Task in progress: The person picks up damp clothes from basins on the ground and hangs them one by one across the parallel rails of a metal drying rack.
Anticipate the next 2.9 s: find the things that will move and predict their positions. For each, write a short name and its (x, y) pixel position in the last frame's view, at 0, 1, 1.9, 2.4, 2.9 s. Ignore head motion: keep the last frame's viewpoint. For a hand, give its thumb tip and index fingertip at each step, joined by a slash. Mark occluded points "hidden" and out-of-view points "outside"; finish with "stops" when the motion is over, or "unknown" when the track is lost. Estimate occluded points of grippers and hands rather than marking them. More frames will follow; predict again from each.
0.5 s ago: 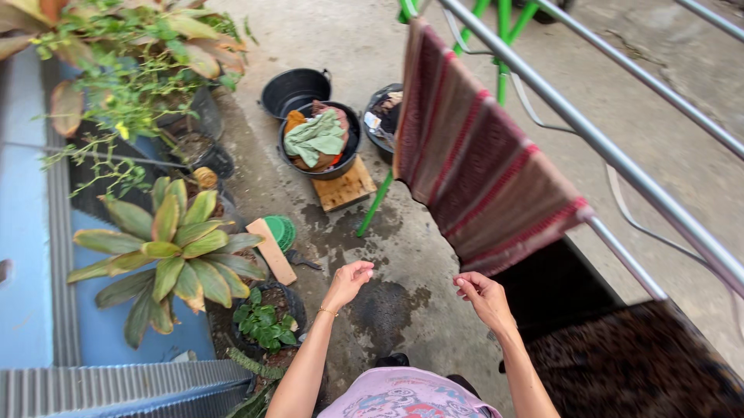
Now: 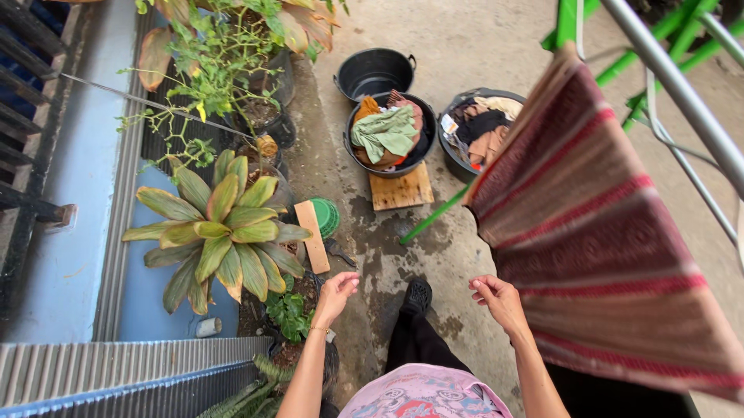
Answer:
black garment: (421, 144) (421, 144) (421, 144) (421, 144) (399, 143)
left hand: (356, 282)/(357, 276) (348, 183)/(350, 184) (365, 182)/(366, 184) (369, 189)/(368, 189) (369, 189)/(368, 189)
right hand: (477, 283)/(471, 284) (421, 166)/(419, 170) (406, 166)/(410, 164) (400, 169)/(418, 152) (396, 164)/(409, 162)

